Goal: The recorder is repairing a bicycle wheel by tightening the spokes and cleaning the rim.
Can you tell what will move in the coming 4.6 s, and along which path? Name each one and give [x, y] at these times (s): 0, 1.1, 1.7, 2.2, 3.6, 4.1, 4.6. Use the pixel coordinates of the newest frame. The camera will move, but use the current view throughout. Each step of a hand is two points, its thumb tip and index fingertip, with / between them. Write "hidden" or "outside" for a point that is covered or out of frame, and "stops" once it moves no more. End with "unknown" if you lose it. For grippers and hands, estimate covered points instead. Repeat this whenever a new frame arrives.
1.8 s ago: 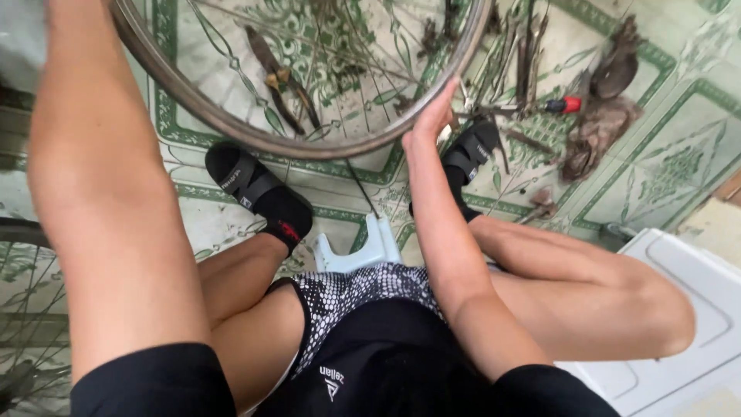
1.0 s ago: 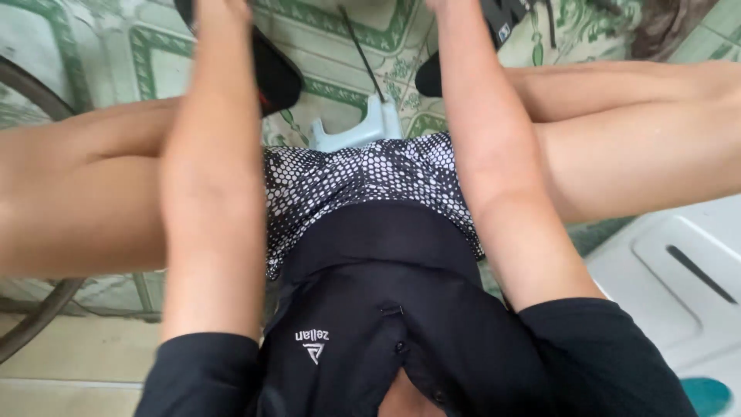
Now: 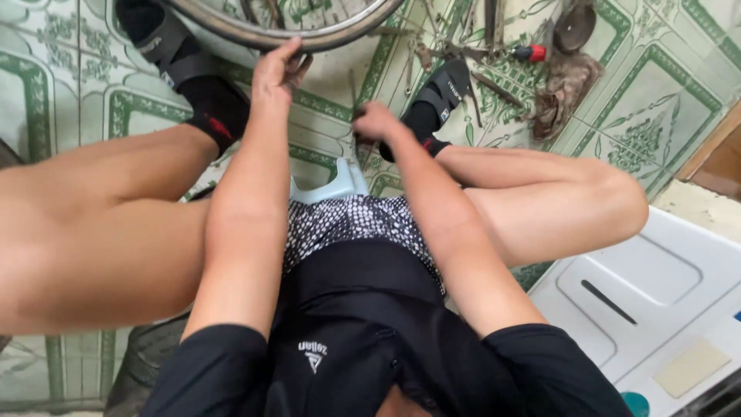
spoked bicycle wheel: [284, 9] [248, 8] [284, 24] [322, 29] [345, 68] [342, 70] [339, 71]
thin dark metal rod: [354, 112] [367, 93] [371, 95] [363, 99] [359, 108] [363, 109] [355, 90]
left hand: [297, 42]/[293, 38] [269, 49]/[264, 40] [309, 47]/[300, 39] [323, 54]/[317, 48] [339, 69]/[336, 63] unknown
right hand: [355, 126]/[355, 120] [362, 107]/[359, 101] [369, 97]/[365, 93] [358, 106]/[358, 106] [359, 114]/[361, 104] [362, 106]/[366, 94] [365, 86]/[355, 78]

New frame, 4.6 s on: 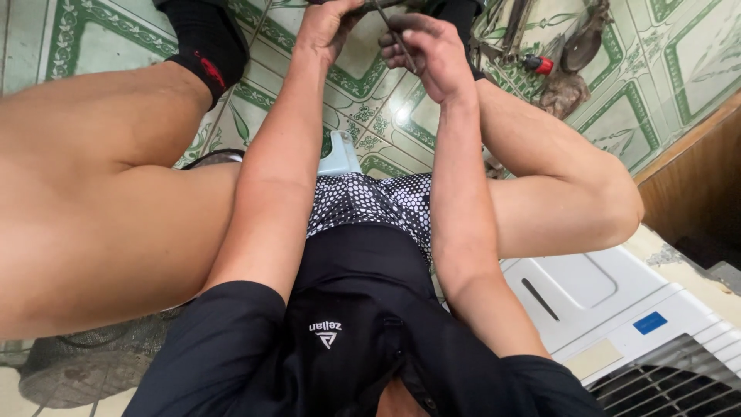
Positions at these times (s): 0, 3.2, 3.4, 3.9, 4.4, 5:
spoked bicycle wheel: [361, 2] outside outside outside outside outside
curved metal tire lever: [482, 90] [482, 90] [482, 90] [482, 90] [488, 96] [529, 130]
left hand: [359, 1]/outside outside outside outside outside outside/[371, 9]
right hand: [404, 33]/[392, 18] [471, 117]/[472, 117] [407, 148]/[407, 144] [479, 118]/[496, 113] [477, 123]/[481, 120] [548, 130]/[544, 126]

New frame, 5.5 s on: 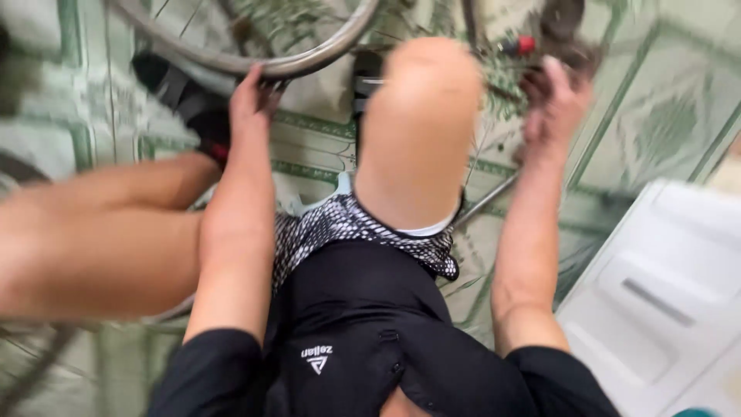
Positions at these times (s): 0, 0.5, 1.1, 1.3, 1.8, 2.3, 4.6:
spoked bicycle wheel: [245, 21] [279, 53] [267, 72] [239, 71] [234, 67] [231, 63] [244, 90]
curved metal tire lever: [535, 87] [652, 55] [429, 38] [309, 67] [227, 98] [214, 103] [232, 101]
left hand: [256, 67]/[258, 65] [250, 76]/[242, 71] [200, 104]/[195, 109] [220, 102]/[224, 101] [236, 90]/[232, 87] [237, 87]/[239, 82] [235, 90]/[236, 88]
right hand: [550, 59]/[564, 48] [660, 27]/[643, 30] [392, 7]/outside [274, 35]/[265, 5] [218, 88]/[184, 63] [222, 97]/[209, 89] [235, 105]/[228, 91]

